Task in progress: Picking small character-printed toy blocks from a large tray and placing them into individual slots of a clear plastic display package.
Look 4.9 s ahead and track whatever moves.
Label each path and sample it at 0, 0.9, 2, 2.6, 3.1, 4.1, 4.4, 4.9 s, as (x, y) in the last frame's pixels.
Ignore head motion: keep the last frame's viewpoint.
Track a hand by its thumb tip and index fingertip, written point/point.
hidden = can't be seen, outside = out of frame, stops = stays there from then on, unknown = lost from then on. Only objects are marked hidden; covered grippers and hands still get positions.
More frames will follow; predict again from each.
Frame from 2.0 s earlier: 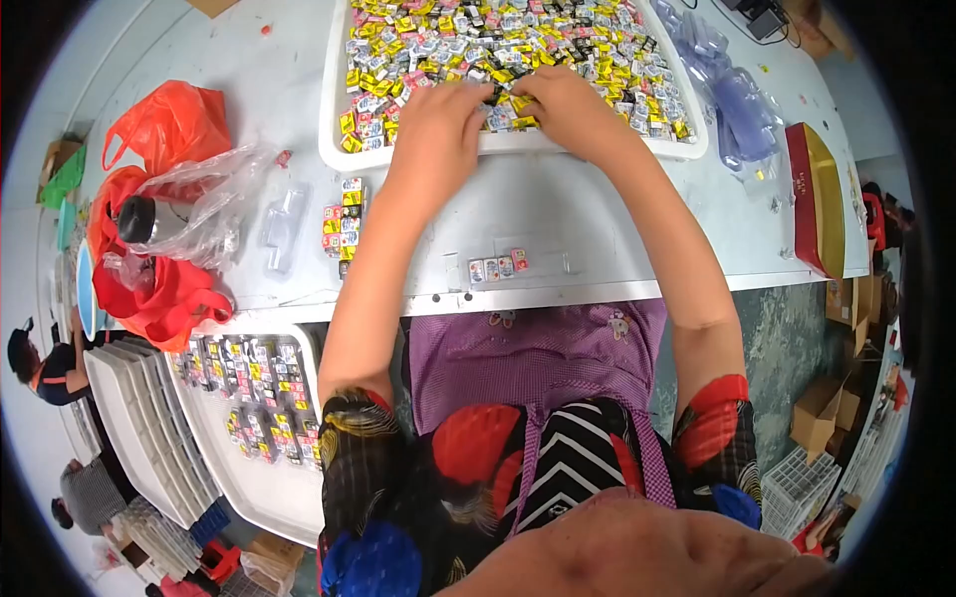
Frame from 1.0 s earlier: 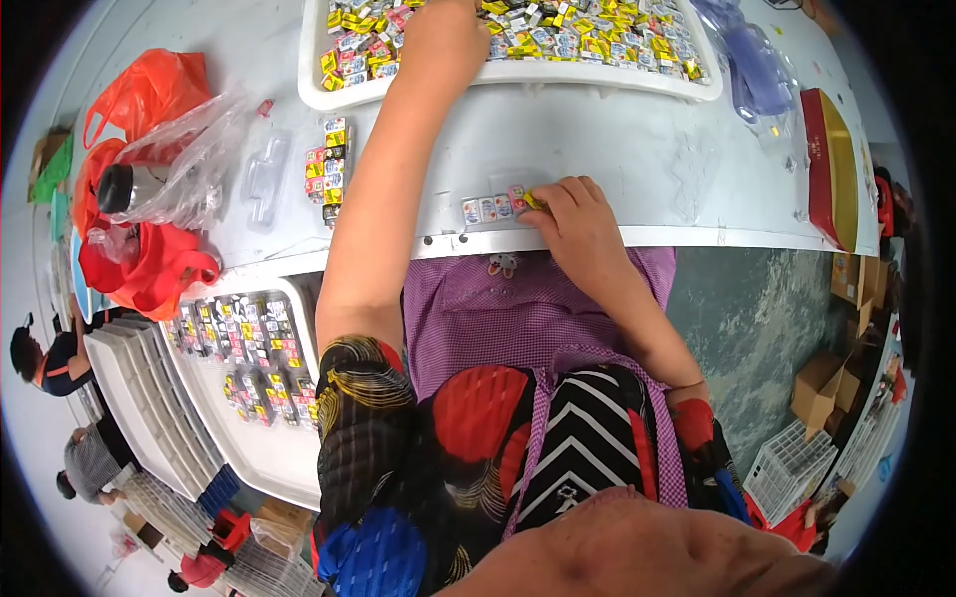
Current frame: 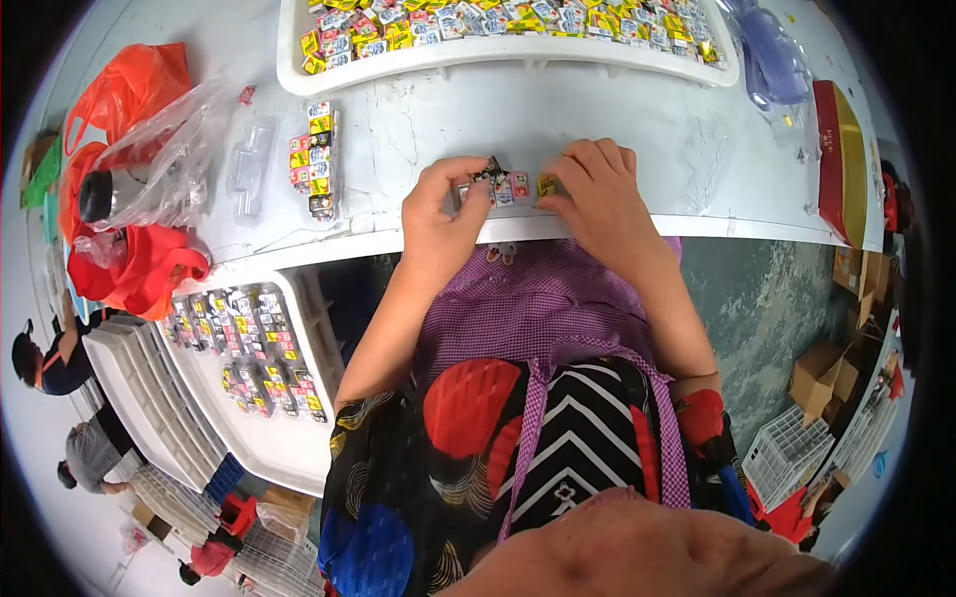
clear plastic display package: (514, 185) (514, 185) hidden (546, 201) (539, 196) hidden hidden (508, 196)
yellow toy block: (547, 185) (520, 197) stops
black toy block: (494, 169) (576, 186) (581, 188) (562, 212) hidden hidden hidden (553, 195)
black toy block: (482, 175) (506, 174) hidden hidden hidden hidden hidden (537, 196)
left hand: (482, 188)/(479, 164) (497, 189)/(500, 163) (543, 218)/(556, 190) (524, 237)/(540, 203) (526, 253)/(541, 198) (532, 248)/(545, 193) (525, 254)/(537, 197) (497, 230)/(512, 165)
right hand: (552, 202)/(540, 172) (590, 183)/(580, 171) (585, 195)/(582, 182) (581, 211)/(576, 197) (582, 233)/(566, 207) (573, 212)/(558, 194) (561, 229)/(549, 198) (671, 35)/(670, 17)

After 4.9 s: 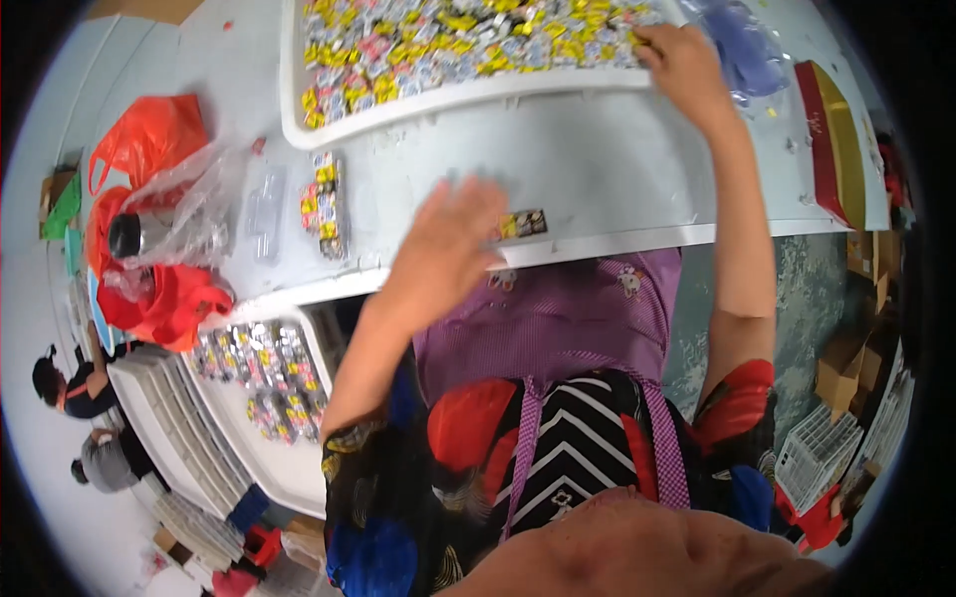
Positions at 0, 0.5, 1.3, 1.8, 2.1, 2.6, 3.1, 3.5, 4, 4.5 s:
white toy block: hidden hidden hidden (424, 16) (434, 6) (423, 16) (482, 196) (470, 202) stops
left hand: (494, 258)/(500, 197) (440, 54)/(434, 31) (448, 44)/(440, 27) (438, 27)/outside (428, 11)/(436, 8) (405, 16)/(406, 2) (473, 210)/(482, 190) (463, 213)/(464, 197) (463, 215)/(465, 199) (473, 237)/(476, 208)
right hand: (644, 49)/(641, 30) (628, 46)/(631, 36) (641, 11)/(632, 1) (582, 14)/(588, 1) outside outside outside (502, 192)/(495, 180) (510, 176)/(492, 165) (527, 182)/(514, 173)

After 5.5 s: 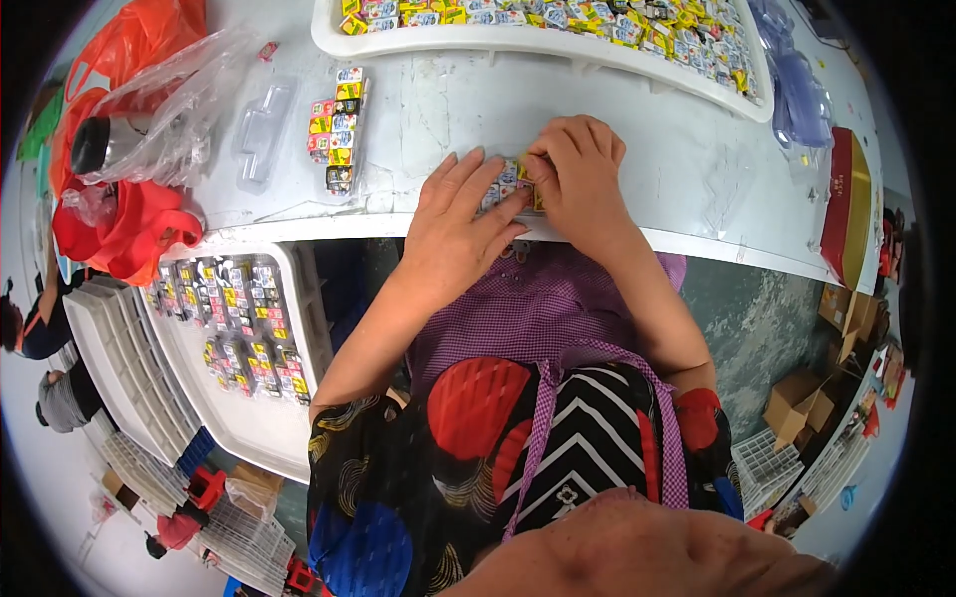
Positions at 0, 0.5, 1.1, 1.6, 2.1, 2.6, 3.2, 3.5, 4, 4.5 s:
clear plastic display package: (518, 184) (518, 186) (505, 184) (515, 180) (367, 137) (324, 139) (339, 128) stops
clear plastic display package: (723, 194) (723, 194) hidden hidden hidden hidden (715, 181) (575, 165) (547, 160) (522, 156)
left hand: (515, 232)/(520, 197) (513, 231)/(522, 194) (467, 177)/(469, 138) (504, 153)/(488, 148) (322, 145)/(316, 152) (271, 170)/(269, 176) (269, 160)/(255, 156) (504, 68)/(496, 19) (580, 5)/outside (519, 6)/outside
right hand: (528, 162)/(533, 154) (527, 165)/(527, 148) (516, 257)/(510, 186) (520, 252)/(511, 189) (577, 225)/(568, 180) (472, 227)/(461, 177) (695, 184)/(699, 154) (580, 158)/(589, 141) (678, 35)/(673, 16) (693, 63)/(684, 45)

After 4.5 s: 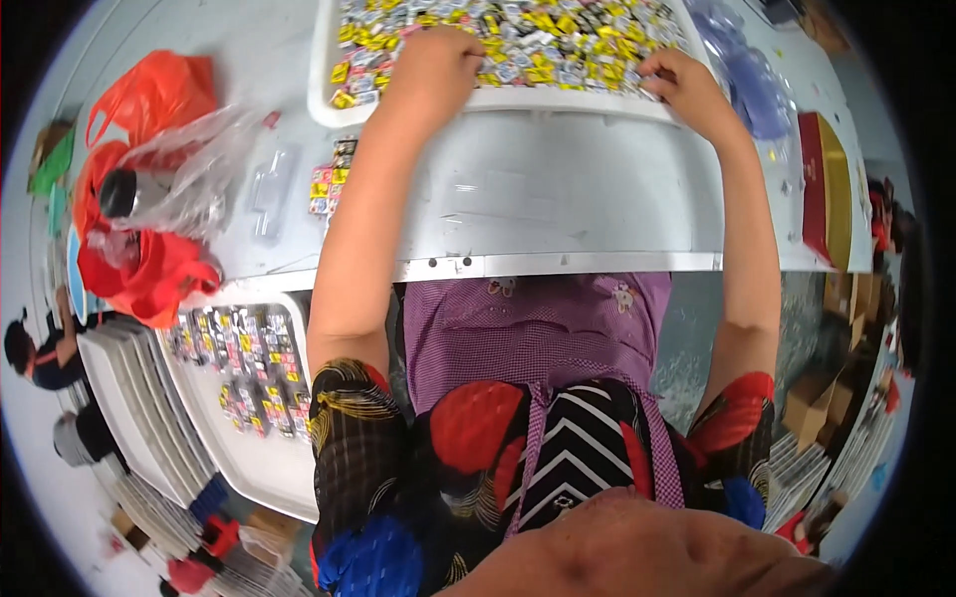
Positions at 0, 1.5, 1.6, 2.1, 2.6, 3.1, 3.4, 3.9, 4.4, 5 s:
clear plastic display package: (500, 201) (503, 202) (502, 202) (517, 211) (541, 198) (544, 204) (545, 211) (523, 209) (522, 212) (544, 207)
white toy block: hidden (550, 223) (549, 223) (550, 222) (573, 221) (574, 222) (575, 225) hidden hidden (592, 223)
white toy block: hidden hidden hidden (514, 221) (553, 204) (561, 211) (567, 217) hidden hidden (578, 220)
white toy block: (648, 82) (665, 213) (665, 213) (665, 213) hidden hidden hidden hidden hidden hidden
left hand: (484, 66)/(481, 53) (509, 236)/(503, 229) (508, 235)/(503, 229) (512, 207)/(517, 194) (528, 205)/(531, 182) (546, 214)/(541, 209) (549, 214)/(545, 212) (480, 191)/(484, 145) (489, 194)/(496, 172) (492, 37)/(498, 16)
right hand: (649, 89)/(639, 73) (556, 221)/(558, 211) (553, 223)/(554, 213) (554, 222)/(554, 209) (644, 216)/(646, 196) (583, 251)/(581, 231) (589, 247)/(588, 226) (527, 234)/(523, 211) (546, 229)/(544, 214) (627, 54)/(620, 30)

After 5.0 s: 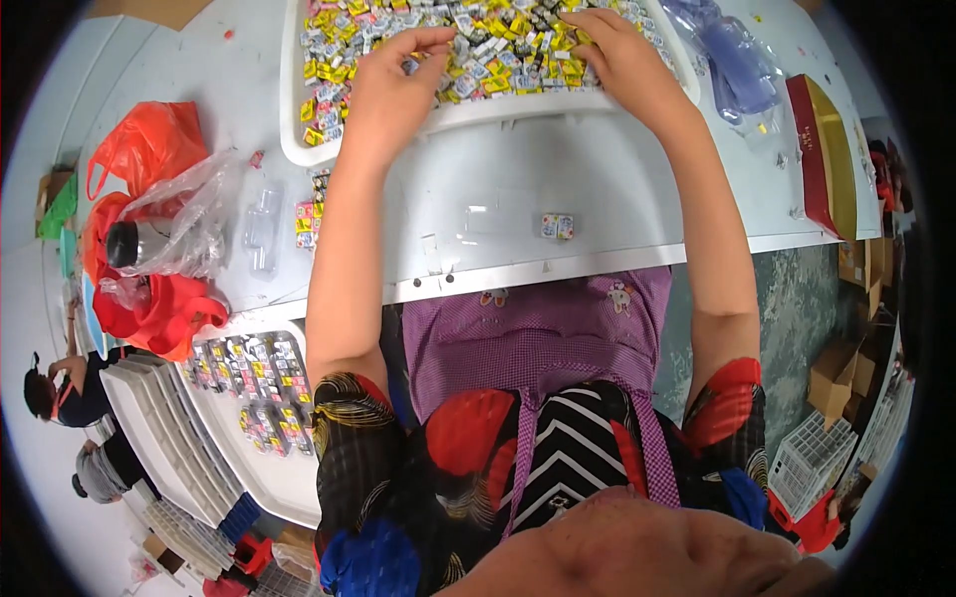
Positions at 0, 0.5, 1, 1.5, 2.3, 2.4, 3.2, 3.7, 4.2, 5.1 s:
black toy block: hidden hidden hidden (602, 121) (536, 205) stops
white toy block: hidden hidden hidden hidden hidden hidden (458, 184) (468, 205) (468, 208) hidden
pink toy block: hidden hidden hidden (621, 149) hidden hidden (628, 240) (506, 203) stops
left hand: (441, 56)/(445, 32) outside (452, 36)/(444, 24) (415, 17)/(414, 27) (499, 187)/(496, 174) (505, 188)/(506, 178) (479, 196)/(491, 148) (488, 216)/(482, 176) (492, 218)/(484, 181) (519, 239)/(561, 211)
right hand: (585, 45)/(572, 22) (539, 5)/outside (555, 21)/(562, 18) (601, 120)/(592, 114) (542, 191)/(534, 180) (553, 183)/(551, 172) (623, 251)/(624, 230) (516, 211)/(505, 198) (526, 215)/(512, 202) (595, 219)/(600, 185)

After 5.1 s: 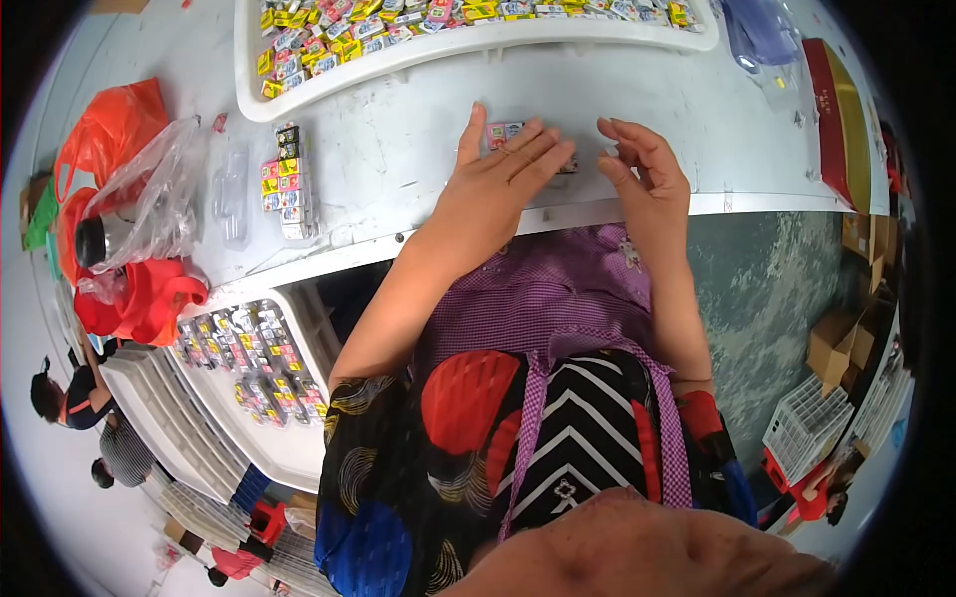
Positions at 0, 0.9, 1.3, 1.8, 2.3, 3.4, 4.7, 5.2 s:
yellow toy block: hidden hidden (669, 17) (664, 8) (643, 146) (600, 196) (638, 132) hidden
black toy block: hidden hidden hidden hidden hidden hidden outside (608, 111)
left hand: (515, 182)/(562, 151) (503, 209)/(514, 178) (447, 16)/outside outside outside (496, 196)/(521, 165) outside outside
right hand: (601, 161)/(606, 123) (618, 134)/(611, 107) (667, 19)/(666, 3) (665, 12)/outside (649, 148)/(648, 133) (601, 204)/(600, 191) outside (618, 126)/(613, 110)

